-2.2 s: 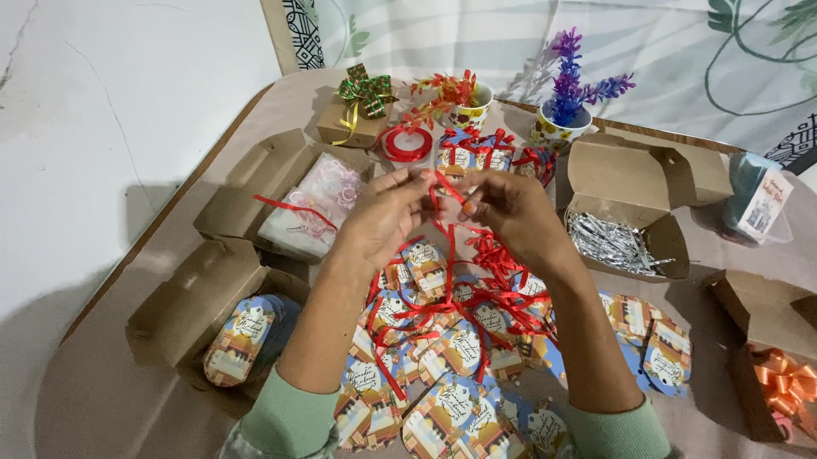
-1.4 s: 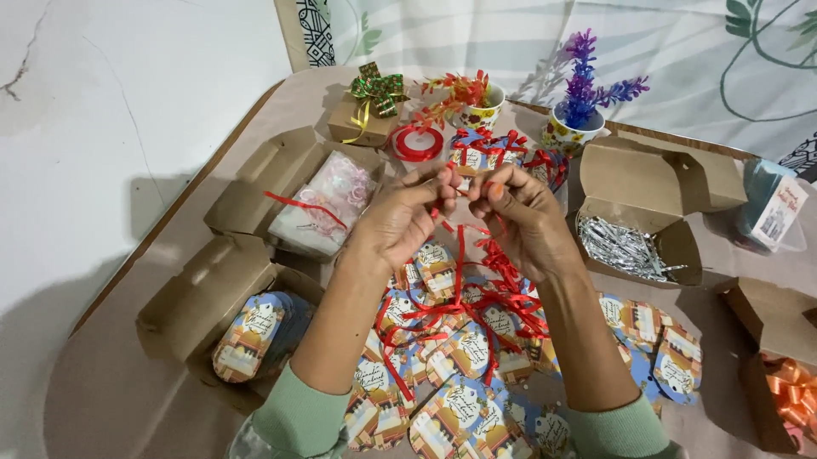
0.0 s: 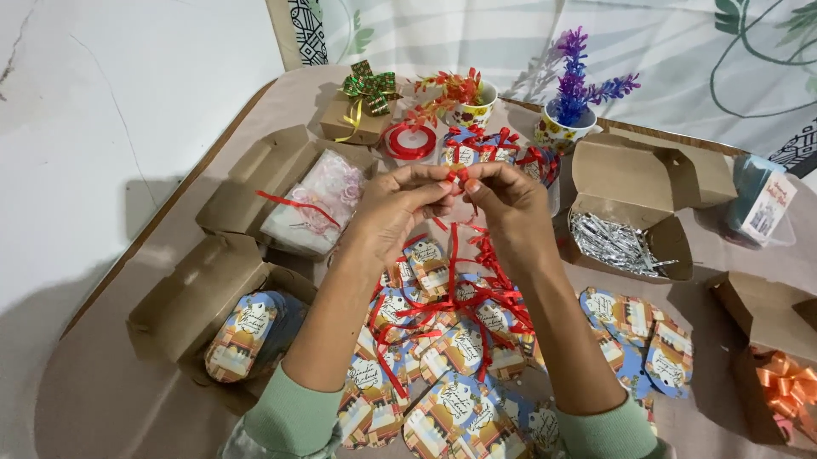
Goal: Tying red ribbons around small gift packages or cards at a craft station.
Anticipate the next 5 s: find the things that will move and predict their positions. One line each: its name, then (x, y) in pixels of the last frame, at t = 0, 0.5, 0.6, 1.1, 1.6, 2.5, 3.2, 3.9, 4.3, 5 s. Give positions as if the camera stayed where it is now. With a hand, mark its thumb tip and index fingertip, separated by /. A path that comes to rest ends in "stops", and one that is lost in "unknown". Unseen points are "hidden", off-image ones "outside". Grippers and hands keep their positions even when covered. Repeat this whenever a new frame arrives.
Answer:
left hand: (451, 188)/(449, 173) (446, 192)/(444, 180) (445, 191)/(443, 181) (443, 194)/(445, 180) (455, 210)/(456, 190) (445, 195)/(445, 181) (454, 191)/(451, 174) (448, 192)/(453, 176) (451, 199)/(461, 181) (461, 187)/(465, 171)
right hand: (461, 184)/(457, 177) (461, 187)/(460, 183) (458, 186)/(456, 184) (451, 191)/(447, 182) (452, 195)/(453, 184) (455, 193)/(448, 190) (453, 193)/(458, 184) (460, 198)/(461, 188) (471, 191)/(472, 173) (475, 190)/(487, 171)

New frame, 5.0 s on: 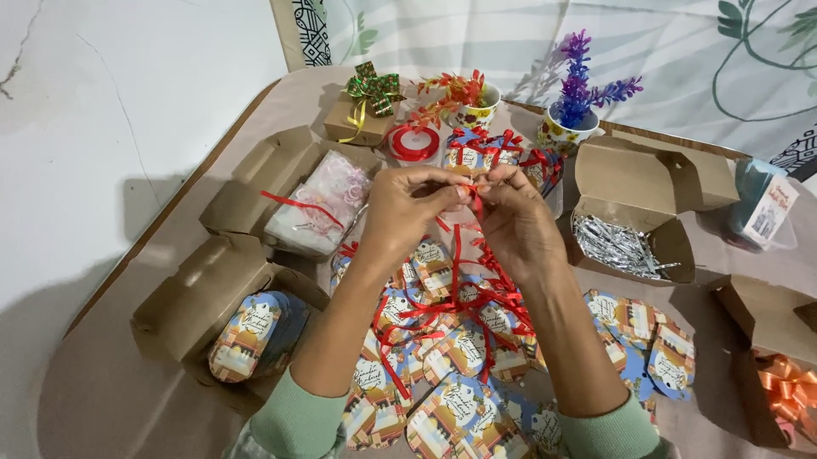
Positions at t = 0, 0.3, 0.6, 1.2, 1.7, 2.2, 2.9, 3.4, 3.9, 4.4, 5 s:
short red ribbon: (474, 191) (471, 188) (466, 182) (455, 183) (452, 184) (457, 202) (454, 190) (449, 185) (445, 190) (445, 192) (463, 197)
left hand: (467, 190)/(470, 173) (463, 185)/(465, 170) (456, 177)/(454, 165) (435, 174)/(434, 165) (436, 176)/(433, 169) (452, 205)/(443, 165) (450, 198)/(448, 175) (449, 194)/(441, 174) (438, 193)/(422, 165) (436, 200)/(423, 166) (456, 212)/(455, 180)
right hand: (480, 192)/(492, 174) (481, 192)/(493, 175) (478, 192)/(491, 176) (460, 205)/(476, 193) (455, 210)/(473, 194) (459, 209)/(463, 202) (463, 203)/(456, 198) (452, 198)/(449, 203) (451, 205)/(447, 210) (467, 188)/(462, 186) (459, 203)/(458, 198)

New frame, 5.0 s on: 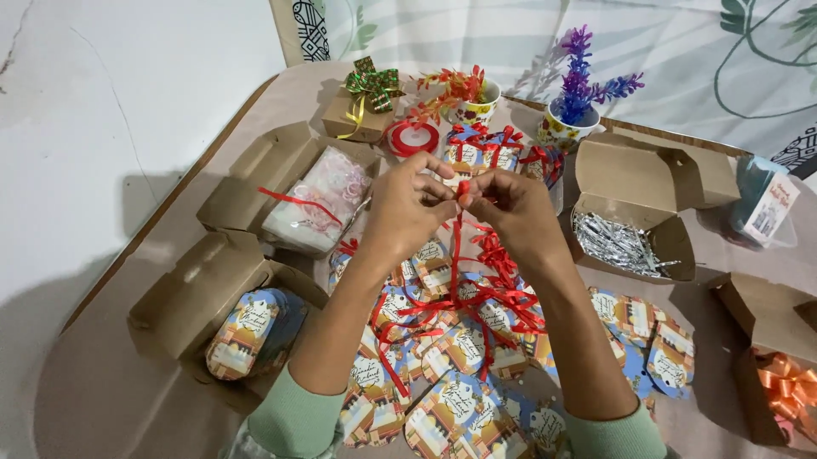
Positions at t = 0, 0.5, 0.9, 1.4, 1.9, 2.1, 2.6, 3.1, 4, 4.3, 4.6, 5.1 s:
silver twist tie: hidden hidden hidden hidden hidden hidden hidden hidden hidden hidden (639, 232) (617, 196)
left hand: (454, 208)/(453, 176) (455, 210)/(462, 179) (452, 201)/(464, 163) (443, 205)/(451, 170) (451, 198)/(452, 170) (451, 194)/(448, 162) (454, 189)/(450, 150) (460, 197)/(458, 185) (446, 192)/(440, 182) (447, 193)/(441, 183) (447, 191)/(441, 181) (454, 198)/(444, 182)
right hand: (457, 199)/(457, 193) (472, 197)/(465, 198) (472, 195)/(469, 196) (460, 200)/(457, 190) (461, 206)/(460, 198) (461, 206)/(461, 197) (467, 204)/(466, 194) (465, 200)/(464, 188) (620, 254)/(622, 257) (640, 236)/(630, 240) (660, 244)/(652, 253) (629, 215)/(625, 207)

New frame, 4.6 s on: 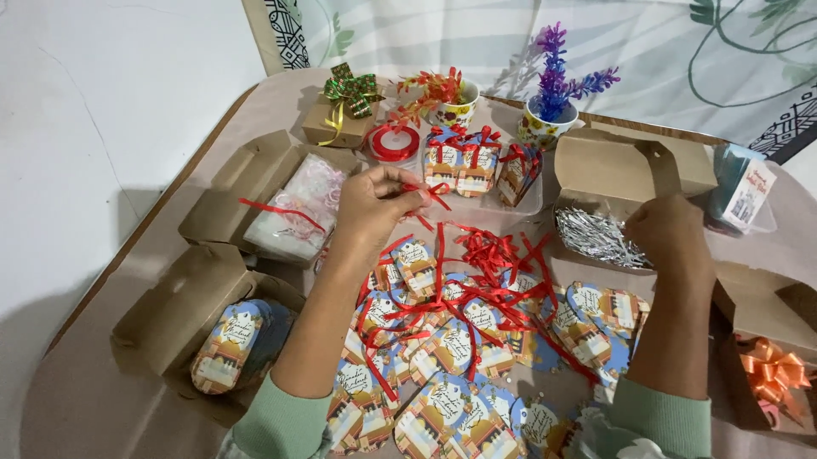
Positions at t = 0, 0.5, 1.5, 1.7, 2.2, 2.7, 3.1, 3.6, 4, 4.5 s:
short red ribbon: (431, 193) (438, 193) (438, 186) (437, 186) (442, 186) (455, 188) (456, 188) (459, 193) (465, 210) (460, 202)
silver twist tie: (623, 226) (598, 192) (439, 191) (438, 191) (439, 195) (454, 196) (454, 193) (456, 197) (458, 194) (457, 188)
left hand: (428, 195)/(421, 185) (434, 202)/(425, 186) (430, 193)/(415, 169) (435, 192)/(419, 166) (434, 196)/(424, 171) (442, 195)/(434, 172) (443, 191)/(429, 165) (448, 197)/(436, 169) (452, 211)/(449, 177) (445, 203)/(437, 166)
right hand: (644, 236)/(636, 246) (611, 210)/(606, 202) (443, 203)/(464, 182) (444, 204)/(463, 182) (439, 209)/(458, 182) (454, 221)/(454, 186) (460, 213)/(469, 180) (462, 212)/(464, 179) (471, 197)/(467, 165) (467, 176)/(461, 184)

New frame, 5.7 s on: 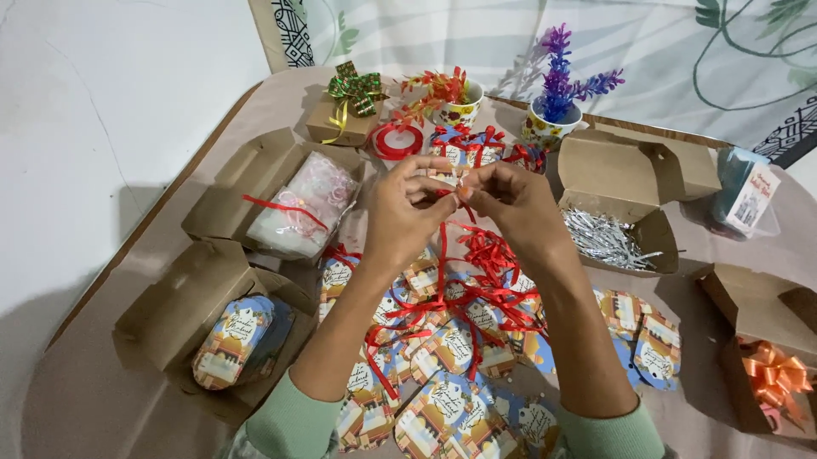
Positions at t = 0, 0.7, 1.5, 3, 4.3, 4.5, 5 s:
short red ribbon: (460, 200) (458, 194) (452, 187) (453, 189) (457, 191) (452, 199) (446, 210)
left hand: (453, 197)/(450, 159) (454, 195)/(437, 138) (454, 193)/(443, 149) (451, 195)/(441, 158) (416, 218)/(421, 210) (412, 263)/(409, 247) (419, 267)/(404, 248)
right hand: (460, 192)/(456, 188) (462, 183)/(458, 184) (464, 176)/(463, 177) (459, 171)/(455, 179) (473, 176)/(469, 180) (464, 187)/(464, 189) (451, 198)/(447, 191)

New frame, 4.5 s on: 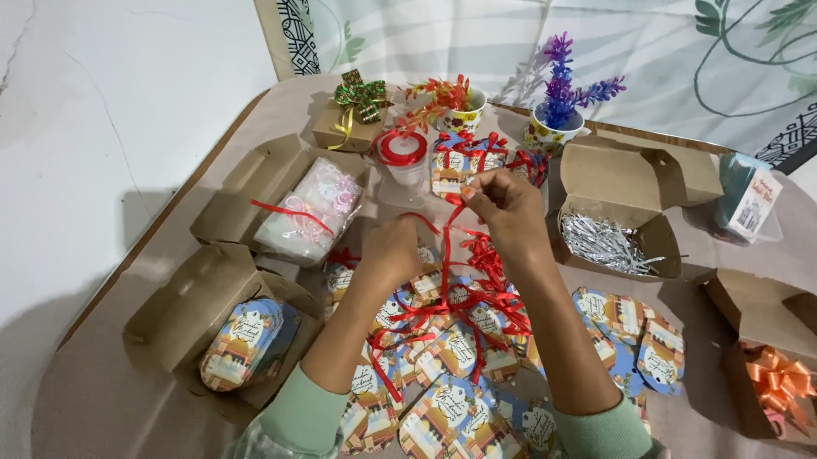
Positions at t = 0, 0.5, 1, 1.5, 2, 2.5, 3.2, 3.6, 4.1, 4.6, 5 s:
short red ribbon: (456, 203) (449, 214) (445, 217) (441, 222) (441, 221) (444, 219) stops
silver twist tie: (466, 187) (457, 199) (451, 199) (441, 206) (441, 198) (446, 196) (447, 193) (450, 191) stops
printed blue and brown gift tag: (428, 270) (427, 268) (418, 256) (423, 229) (423, 209) (440, 204) stops
left hand: (416, 266)/(413, 251) (422, 270)/(408, 252) (423, 272)/(411, 239) (430, 231)/(428, 210) (427, 189)/(428, 184) (439, 192)/(443, 179) (437, 195)/(441, 182) (438, 194)/(442, 182) (438, 197)/(446, 188) (438, 192)/(446, 185) (442, 190)/(449, 184)
right hand: (467, 191)/(467, 193) (454, 202)/(450, 195) (449, 205)/(446, 198) (441, 209)/(440, 204) (443, 208)/(438, 206) (450, 202)/(445, 199) (447, 203)/(440, 203) (450, 200)/(441, 199) (450, 197)/(448, 194) (451, 198)/(446, 197) (453, 196)/(465, 186)

